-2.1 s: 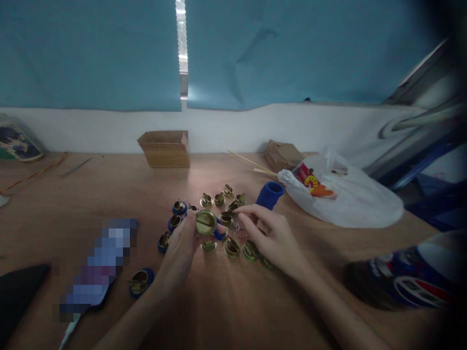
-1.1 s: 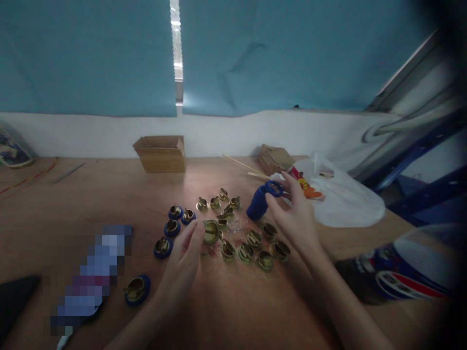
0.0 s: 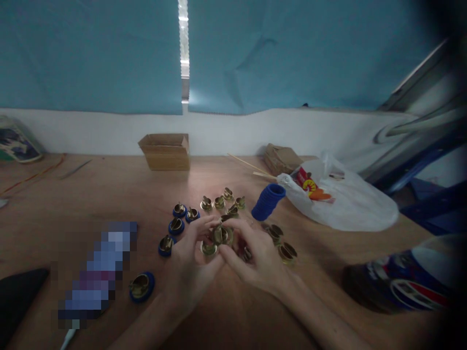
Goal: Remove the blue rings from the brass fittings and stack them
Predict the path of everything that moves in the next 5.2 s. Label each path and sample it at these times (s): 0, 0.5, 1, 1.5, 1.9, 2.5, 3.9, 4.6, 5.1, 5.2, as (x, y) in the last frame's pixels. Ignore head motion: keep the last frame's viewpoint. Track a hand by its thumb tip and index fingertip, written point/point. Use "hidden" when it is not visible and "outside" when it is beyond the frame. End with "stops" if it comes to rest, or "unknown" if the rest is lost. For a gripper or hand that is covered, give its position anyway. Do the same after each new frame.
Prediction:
brass fitting: (222, 235) (236, 233) (312, 251) (298, 248) (296, 253) stops
brass fitting: (139, 285) (139, 285) (139, 285) (139, 285) (144, 288) (206, 326) (199, 325) (194, 321) (194, 318) (192, 309)
blue ring: (146, 289) (146, 289) (146, 289) (149, 288) (150, 288) (199, 315) (198, 312) (196, 309) (193, 315) (188, 313)
left hand: (224, 248)/(216, 218) (226, 248)/(228, 226) (237, 266)/(244, 269) (182, 279)/(192, 260) (146, 290)/(151, 272) (199, 311)/(198, 311) (218, 345)/(207, 300) (209, 339)/(204, 296) (209, 334)/(200, 292) (206, 327)/(195, 287)
right hand: (224, 245)/(220, 227) (239, 238)/(237, 228) (305, 246)/(307, 255) (295, 249)/(293, 244) (314, 270)/(314, 261) (212, 329)/(214, 303) (221, 319)/(213, 304) (216, 309)/(210, 302) (215, 314)/(204, 320) (212, 315)/(200, 323)

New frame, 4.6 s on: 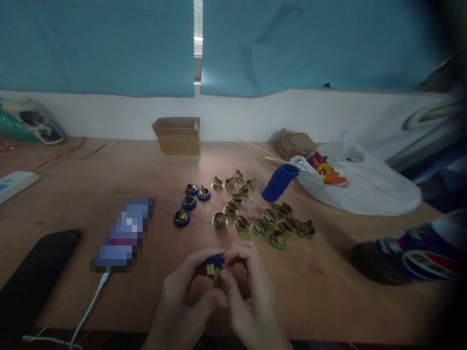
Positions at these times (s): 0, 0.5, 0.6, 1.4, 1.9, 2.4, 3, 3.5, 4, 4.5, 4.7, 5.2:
brass fitting: (212, 270) (213, 266) (212, 259) (222, 265) (220, 264) (215, 261) (198, 252) (212, 229) (219, 194) (230, 190) stops
blue ring: (214, 261) (213, 262) (209, 259) (202, 275) (209, 251) (200, 248) (181, 239) (200, 203) (213, 178) (226, 180) (224, 176) (233, 196)
clear plastic film strip: hidden hidden hidden hidden hidden hidden (270, 280) (269, 267) hidden hidden hidden hidden
left hand: (224, 290)/(220, 254) (224, 284)/(217, 250) (222, 278)/(213, 245) (196, 258)/(193, 259) (215, 264)/(216, 254) (218, 269)/(222, 254) (202, 257)/(200, 243) (212, 237)/(212, 222) (223, 202)/(218, 194) (226, 197)/(229, 195) (227, 192)/(229, 192) (228, 201)/(241, 191)
right hand: (230, 267)/(225, 260) (229, 269)/(220, 271) (227, 270)/(217, 272) (223, 269)/(234, 285) (221, 283)/(234, 298) (223, 271)/(227, 292) (278, 254)/(267, 270) (273, 261)/(268, 273) (270, 261)/(266, 274) (270, 260)/(266, 274) (272, 260)/(268, 276) (283, 258)/(272, 272)

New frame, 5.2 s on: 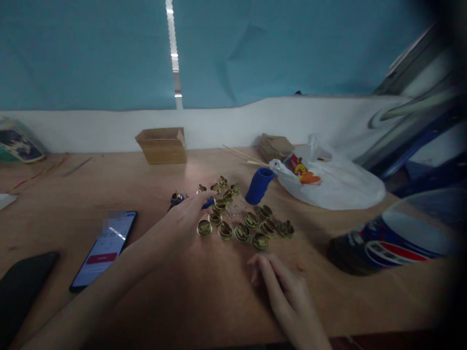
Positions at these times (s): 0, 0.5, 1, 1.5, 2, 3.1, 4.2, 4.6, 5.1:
blue ring: (208, 203) (197, 217) (204, 224) (218, 210) (268, 170) (263, 170) stops
brass fitting: (160, 227) (160, 227) (160, 227) (160, 227) (160, 227) (161, 230) (193, 270) (192, 269) (190, 276)
blue ring: (166, 233) (166, 233) (166, 233) (166, 233) (166, 233) (168, 233) (193, 262) (191, 262) (191, 267)
clear plastic film strip: hidden (253, 224) (229, 206) hidden hidden hidden hidden hidden hidden
left hand: (204, 208)/(217, 198) (191, 217)/(204, 213) (199, 219)/(200, 214) (197, 212)/(198, 216) (203, 220)/(204, 232) (169, 233)/(167, 229) (190, 272)/(187, 251) (191, 275)/(188, 250) (198, 286)/(192, 259)
right hand: (260, 260)/(252, 274) (262, 223)/(253, 223) (231, 205)/(228, 209) (219, 216)/(216, 201) (263, 173)/(266, 165) (214, 245)/(209, 256) (200, 276)/(196, 257) (202, 273)/(197, 259) (206, 275)/(200, 263)

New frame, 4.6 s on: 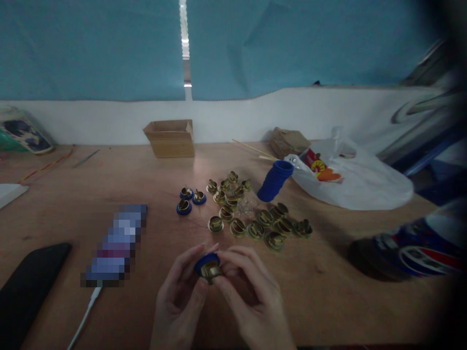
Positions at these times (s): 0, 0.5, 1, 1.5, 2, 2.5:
brass fitting: (210, 270) (210, 278) (205, 280) (211, 273) (208, 261) (226, 277)
blue ring: (207, 262) (208, 267) (204, 270) (210, 273) (204, 270) (210, 284)
clear plastic film strip: hidden hidden hidden hidden (225, 281) (233, 313)
left hand: (207, 275)/(203, 249) (216, 288)/(208, 259) (213, 285)/(211, 261) (223, 295)/(214, 261) (200, 265)/(197, 254) (204, 266)/(204, 269)
right hand: (219, 274)/(214, 259) (223, 276)/(218, 264) (221, 276)/(217, 270) (226, 285)/(219, 286) (233, 281)/(226, 269) (229, 278)/(235, 296)

